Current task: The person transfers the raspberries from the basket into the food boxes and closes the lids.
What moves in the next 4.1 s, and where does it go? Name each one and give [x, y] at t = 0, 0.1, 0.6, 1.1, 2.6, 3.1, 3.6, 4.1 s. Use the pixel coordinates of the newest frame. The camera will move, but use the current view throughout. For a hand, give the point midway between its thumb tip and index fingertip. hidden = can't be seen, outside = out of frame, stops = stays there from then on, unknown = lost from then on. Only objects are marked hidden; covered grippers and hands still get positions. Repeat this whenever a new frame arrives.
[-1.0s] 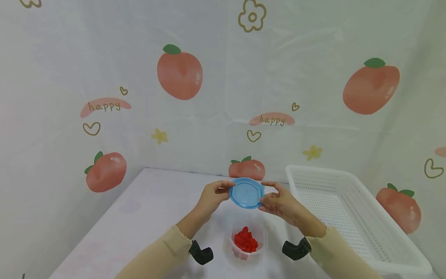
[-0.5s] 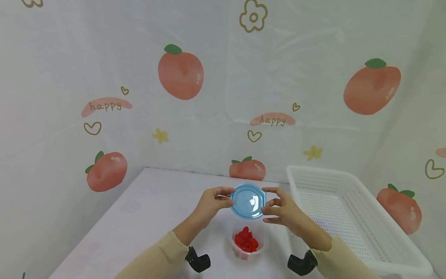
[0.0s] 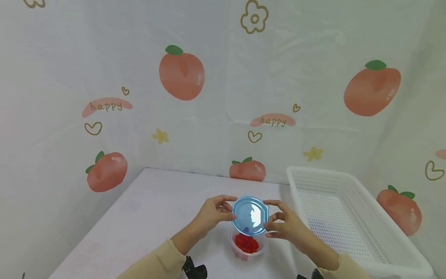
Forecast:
round blue lid: [249, 215] [250, 218] [249, 230] [249, 234] stops
left hand: [235, 209] [235, 211] [235, 222] [235, 227] stops
right hand: [262, 214] [262, 217] [262, 229] [261, 234] [259, 228] [260, 229] [260, 234] [260, 236]

